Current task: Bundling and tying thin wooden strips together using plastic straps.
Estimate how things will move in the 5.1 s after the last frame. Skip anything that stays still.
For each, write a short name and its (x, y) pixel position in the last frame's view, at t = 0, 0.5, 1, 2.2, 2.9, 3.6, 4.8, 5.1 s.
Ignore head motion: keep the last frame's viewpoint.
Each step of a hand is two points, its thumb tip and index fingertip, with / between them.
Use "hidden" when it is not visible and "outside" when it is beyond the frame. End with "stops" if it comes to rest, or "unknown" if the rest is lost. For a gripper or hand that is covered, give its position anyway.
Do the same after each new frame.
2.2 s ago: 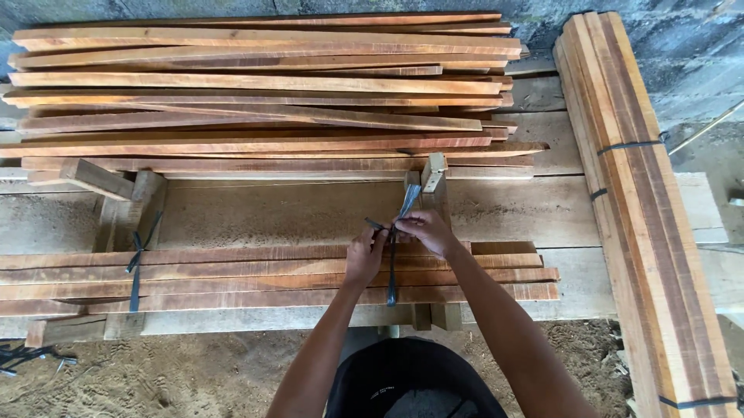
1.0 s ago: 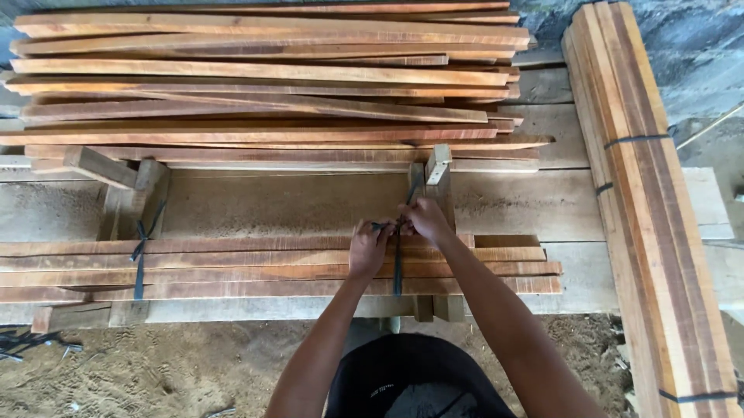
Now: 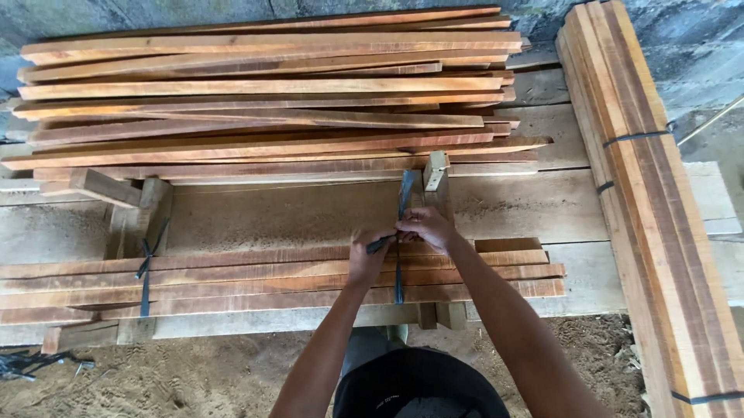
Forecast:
left hand: (391, 235)/(393, 227) (394, 229)/(384, 238) (391, 232)/(386, 231) (391, 233)/(384, 232) (390, 232)/(389, 230) (392, 233)/(389, 232) (400, 257)/(395, 266) (386, 244)/(392, 246)
right hand: (396, 226)/(403, 223) (393, 217)/(399, 225) (389, 216)/(402, 207) (394, 219)/(398, 215) (394, 224)/(394, 221) (393, 230)/(397, 233) (399, 219)/(405, 229) (398, 219)/(404, 229)

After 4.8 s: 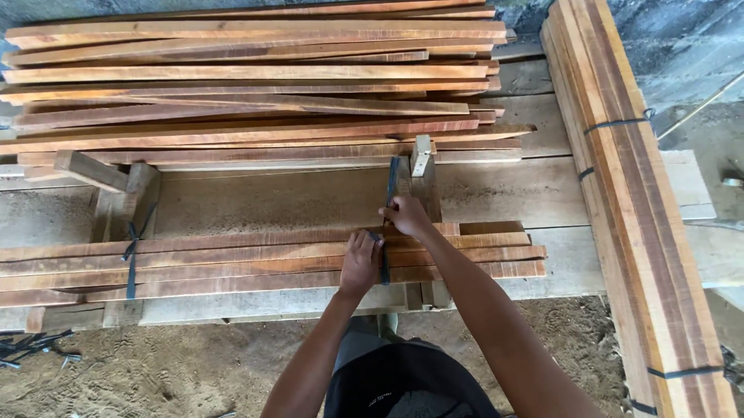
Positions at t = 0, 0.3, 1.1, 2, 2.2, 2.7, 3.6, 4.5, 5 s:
left hand: (384, 239)/(380, 249) (371, 228)/(377, 230) (363, 228)/(372, 225) (367, 211)/(380, 219) (376, 226)/(386, 233) (391, 254)/(395, 250) (374, 234)/(382, 239) (368, 237)/(378, 246) (369, 242)/(379, 236)
right hand: (385, 205)/(391, 215) (384, 205)/(390, 215) (377, 213)/(384, 217) (383, 188)/(381, 204) (382, 181)/(387, 196) (374, 188)/(375, 204) (379, 195)/(381, 205) (384, 185)/(389, 195) (370, 190)/(371, 206)

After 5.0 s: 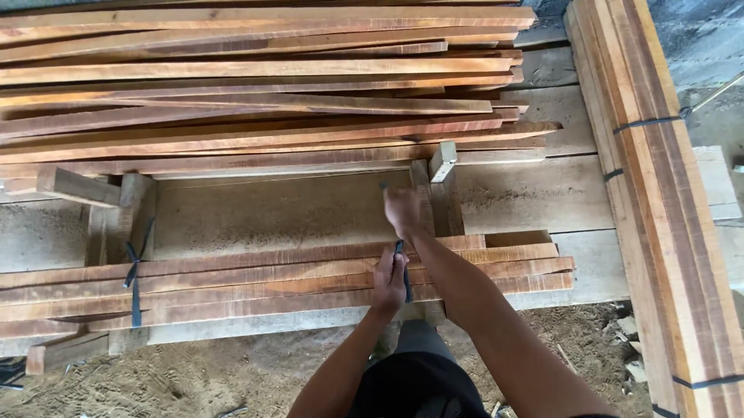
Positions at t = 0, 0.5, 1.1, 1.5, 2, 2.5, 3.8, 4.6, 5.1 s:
left hand: (395, 255)/(405, 247) (398, 255)/(412, 260) (393, 259)/(406, 264) (392, 252)/(407, 258) (390, 257)/(402, 261) (387, 255)/(404, 252) (386, 251)/(393, 262) stops
right hand: (388, 193)/(389, 209) (376, 204)/(381, 218) (384, 197)/(391, 216) (372, 203)/(379, 218) (373, 200)/(381, 215) (370, 201)/(379, 216) (377, 199)/(383, 214) stops

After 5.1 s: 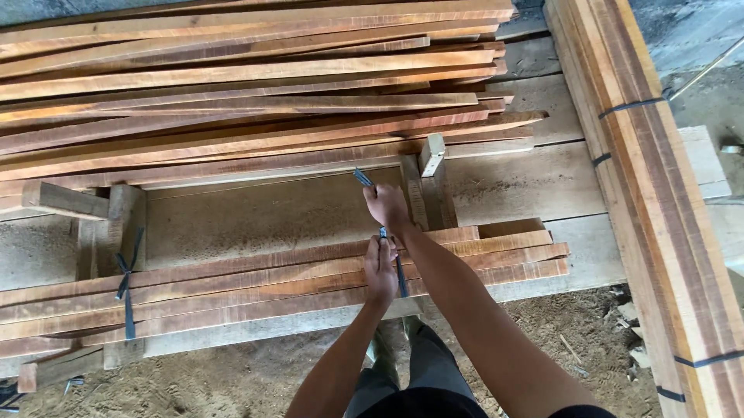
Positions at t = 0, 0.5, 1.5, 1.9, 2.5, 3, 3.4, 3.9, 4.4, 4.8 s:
dark plastic strap: (391, 242) (389, 242) (396, 232) (396, 239) (403, 249) (403, 247) (398, 238) (401, 236) (403, 241) (402, 231)
left hand: (383, 239)/(392, 249) (386, 241)/(381, 236) (393, 228)/(399, 242) (384, 206)/(390, 217) (384, 234)/(386, 220) (392, 220)/(395, 240) (390, 220)/(392, 234) (399, 229)/(394, 217) (406, 232)/(401, 228) (404, 229)/(399, 223)
right hand: (369, 188)/(379, 205) (361, 197)/(371, 209) (398, 178)/(399, 193) (406, 241)/(411, 244) (409, 253)/(398, 245) (407, 252)/(399, 243) (424, 244)/(408, 236) (414, 214)/(401, 199) (378, 197)/(387, 203) (396, 197)/(396, 207)

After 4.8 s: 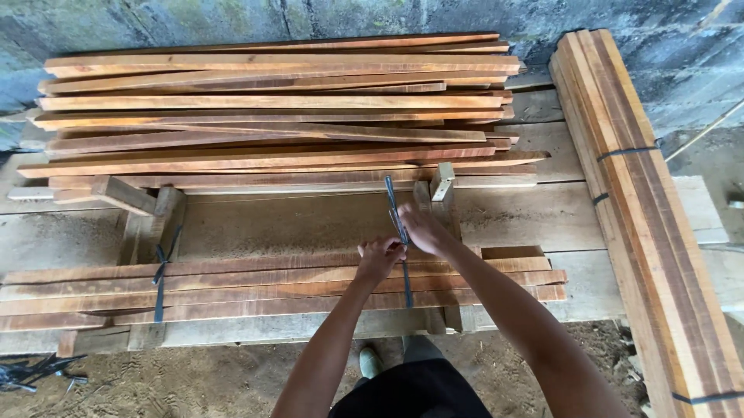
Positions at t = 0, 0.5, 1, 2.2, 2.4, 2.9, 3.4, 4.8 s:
left hand: (407, 246)/(403, 241) (406, 246)/(397, 244) (403, 248)/(397, 246) (393, 250)/(388, 248) (393, 249)/(395, 244) (403, 250)/(398, 251) (393, 253)/(389, 256) (401, 256)/(397, 257)
right hand: (401, 214)/(400, 224) (407, 254)/(404, 243) (404, 254)/(402, 246) (403, 250)/(400, 255) (404, 246)/(399, 252) (400, 244)/(399, 251) (403, 245)/(402, 243) (405, 229)/(406, 230)

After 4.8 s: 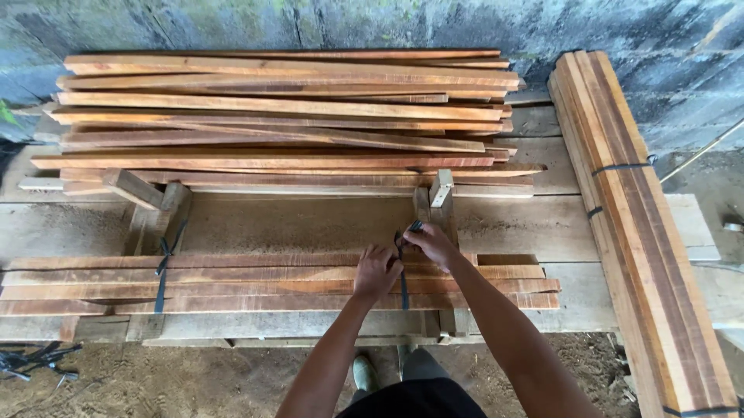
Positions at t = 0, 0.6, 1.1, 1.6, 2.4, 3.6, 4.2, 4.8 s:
bundle of thin wooden strips: (280, 283) (280, 283) (280, 283) (280, 283) (275, 287) (276, 278) (270, 269) (259, 239)
dark plastic strap: (401, 252) (400, 255) (399, 257) (402, 259) (400, 254) (400, 247) (394, 235) hidden
left hand: (399, 260)/(395, 261) (400, 252)/(395, 260) (396, 253)/(392, 264) (396, 262)/(395, 265) (335, 284)/(328, 256) (220, 299)/(224, 252) (217, 284)/(226, 240) (192, 262)/(222, 224)
right hand: (404, 234)/(405, 235) (398, 214)/(398, 224) (391, 213)/(404, 222) (404, 210)/(403, 225) (390, 270)/(411, 247) (392, 307)/(408, 254) (402, 277)/(400, 240) (374, 252)/(384, 221)

